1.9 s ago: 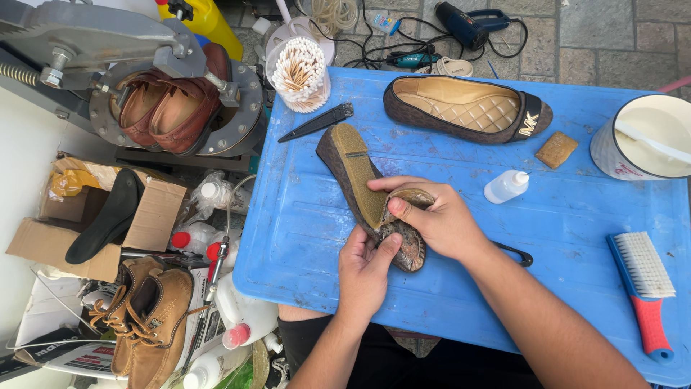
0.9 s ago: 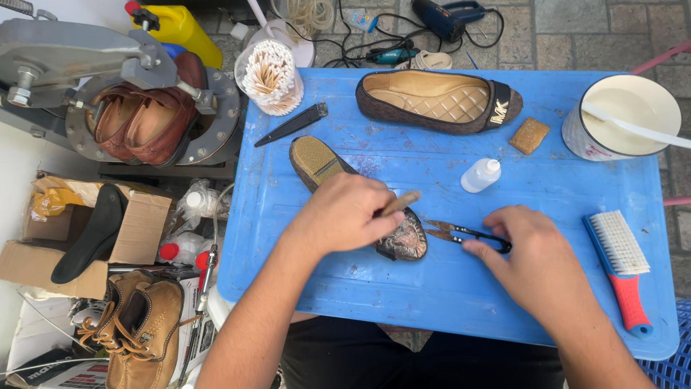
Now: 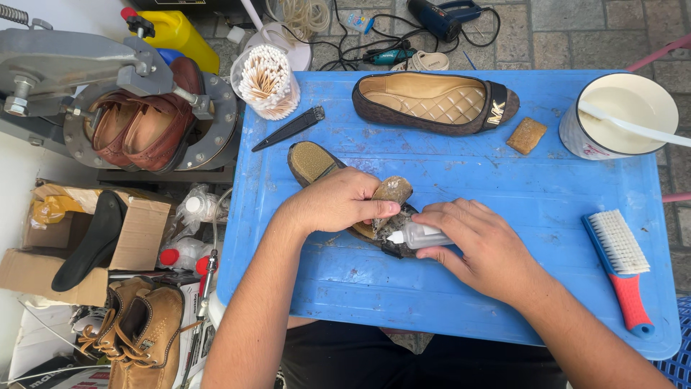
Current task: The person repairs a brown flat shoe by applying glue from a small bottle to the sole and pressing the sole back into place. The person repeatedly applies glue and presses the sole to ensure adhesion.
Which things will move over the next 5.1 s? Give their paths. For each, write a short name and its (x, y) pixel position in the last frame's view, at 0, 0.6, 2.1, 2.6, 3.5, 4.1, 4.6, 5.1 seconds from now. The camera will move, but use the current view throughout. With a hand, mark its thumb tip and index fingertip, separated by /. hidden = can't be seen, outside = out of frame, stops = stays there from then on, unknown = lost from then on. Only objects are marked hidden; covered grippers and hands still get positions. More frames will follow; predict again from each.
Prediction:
brown flat shoe with loose tan sole: (356, 201) (356, 199) (360, 197) (360, 199) (352, 190) stops
small clear glue bottle: (422, 234) (421, 229) (465, 198) (479, 190) stops
left hand: (400, 210)/(371, 217) (398, 207)/(373, 216) (400, 204)/(376, 214) (402, 207)/(372, 215) (332, 192)/(316, 190) (386, 230)/(373, 205) (385, 233)/(371, 206) (381, 235)/(370, 206)
right hand: (418, 258)/(414, 216) (415, 252)/(416, 215) (455, 215)/(468, 177) (475, 215)/(530, 154) (380, 238)/(380, 212) (375, 221)/(373, 214) (370, 212)/(368, 210) (375, 231)/(373, 218)

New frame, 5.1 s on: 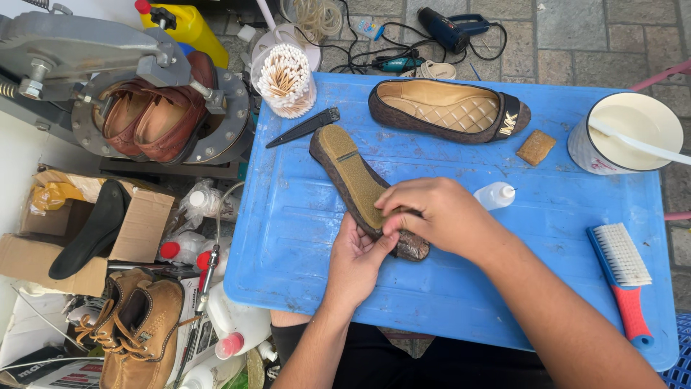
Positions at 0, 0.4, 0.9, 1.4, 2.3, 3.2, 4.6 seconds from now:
brown flat shoe with loose tan sole: (364, 192) (360, 194) (360, 198) (359, 196) (375, 207) (361, 210) (359, 217)
left hand: (393, 234)/(382, 206) (382, 234)/(377, 211) (384, 232)/(379, 207) (387, 234)/(378, 209) (387, 266)/(351, 217) (429, 274)/(409, 253) (308, 197)/(333, 226)
right hand: (389, 229)/(388, 216) (387, 245)/(378, 222) (382, 217)/(373, 209) (373, 198)/(374, 190) (415, 257)/(394, 236) (410, 248)/(404, 207) (402, 229)/(405, 225)

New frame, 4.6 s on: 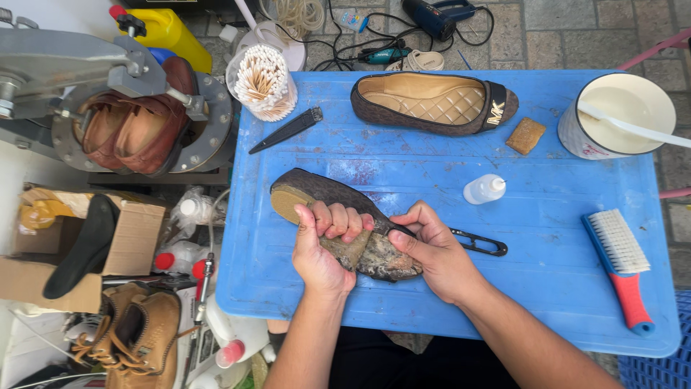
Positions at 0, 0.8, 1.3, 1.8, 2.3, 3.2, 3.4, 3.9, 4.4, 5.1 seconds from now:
small clear glue bottle: (484, 189) (484, 189) (484, 189) (442, 235) (419, 242) (403, 272) (403, 269) (399, 281) (402, 284) (420, 252)
left hand: (293, 206)/(321, 234) (286, 202)/(315, 228) (303, 194)/(326, 223) (307, 196)/(331, 226) (308, 196)/(333, 226) (311, 195)/(335, 225) (312, 193)/(335, 223) (316, 190)/(337, 223) (321, 187)/(339, 221) (323, 194)/(343, 225)
right hand: (394, 233)/(397, 229) (400, 229)/(400, 223) (477, 215)/(539, 178) (433, 256)/(427, 217) (407, 258)/(407, 218) (398, 285)/(393, 246) (397, 284)/(394, 246) (390, 293)/(390, 253) (389, 299)/(387, 259) (405, 261)/(410, 226)

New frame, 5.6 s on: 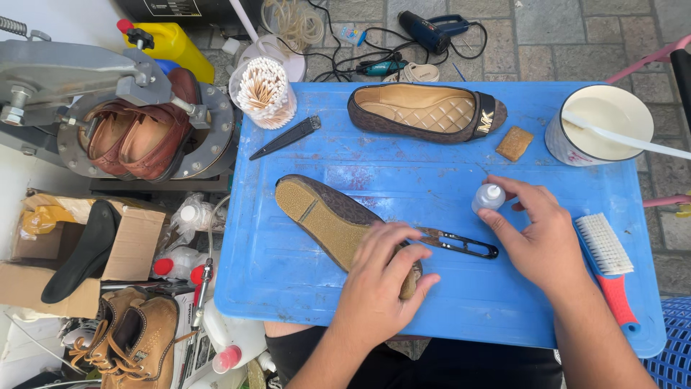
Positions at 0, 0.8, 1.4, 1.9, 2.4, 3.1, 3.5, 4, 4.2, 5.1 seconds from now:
brown flat shoe with loose tan sole: (345, 229) (351, 232) (358, 242) (339, 257) (338, 251) (336, 248) (337, 251) (335, 259) (336, 257) (352, 228)
left hand: (437, 280)/(422, 256) (418, 307)/(369, 236) (345, 264)/(331, 209) (397, 240)/(362, 251) (396, 227)/(360, 235) (393, 219)/(359, 228) (389, 216)/(354, 232) (392, 248)/(336, 259) (391, 254)/(339, 244) (417, 270)/(362, 276)
right hand: (481, 214)/(492, 179) (449, 302)/(443, 289) (419, 271)/(423, 257) (379, 263)/(397, 243) (370, 265)/(388, 254) (393, 279)/(393, 236) (370, 290)/(388, 240) (372, 305)/(396, 250) (396, 300)/(394, 254) (400, 277)/(393, 228)

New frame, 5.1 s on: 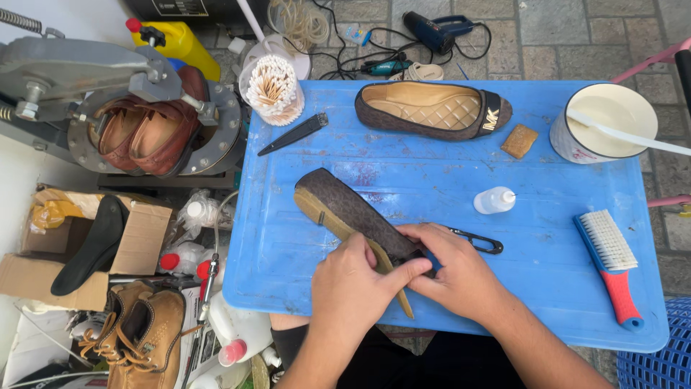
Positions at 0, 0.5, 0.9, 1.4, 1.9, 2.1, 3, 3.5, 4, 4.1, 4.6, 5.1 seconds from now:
small clear glue bottle: (494, 200) (494, 200) (494, 200) (494, 200) (494, 200) (494, 200) (495, 205) (438, 247) (429, 245) (430, 244) (441, 238) (468, 203)
left hand: (424, 268)/(369, 272) (392, 263)/(374, 257) (390, 277)/(385, 254) (407, 326)/(401, 362) (421, 271)/(383, 217) (406, 246)/(374, 219) (396, 260)/(369, 232) (386, 245)/(383, 237) (387, 239)/(385, 232) stops
right hand: (407, 274)/(401, 226) (403, 271)/(398, 230) (405, 263)/(404, 225) (384, 266)/(375, 249) (386, 257)/(383, 243) (386, 249)/(378, 238) (485, 220)/(509, 193) (428, 269)/(427, 227) (420, 264)/(413, 228) (420, 264)/(414, 228) (434, 256)/(433, 221) (472, 222)/(488, 174)

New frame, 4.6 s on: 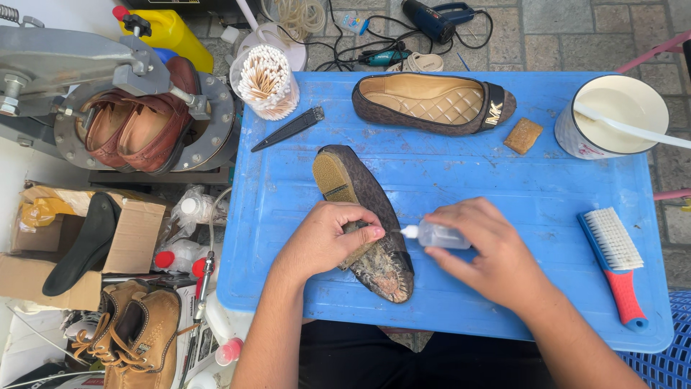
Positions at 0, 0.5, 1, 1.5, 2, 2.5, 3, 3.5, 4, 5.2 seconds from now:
small clear glue bottle: (439, 234) (466, 198) (463, 198) (463, 198) (463, 198) (463, 198) (463, 198) (463, 198) (455, 210) (424, 232)
left hand: (382, 235)/(382, 228) (383, 236)/(380, 230) (374, 245)/(370, 237) (364, 239)/(360, 234) (363, 241)/(359, 238) (378, 254)/(342, 245) (368, 252)/(340, 251) (371, 243)/(347, 245) (381, 238)/(353, 243) (380, 230)/(366, 240)
right hand: (432, 252)/(431, 217) (470, 217)/(487, 168) (373, 261)/(398, 231) (378, 254)/(392, 249) (380, 256)/(391, 252) (374, 266)/(383, 248) (383, 259)/(393, 257) (417, 263)/(435, 250) (445, 230)/(458, 199) (424, 249)/(403, 219)

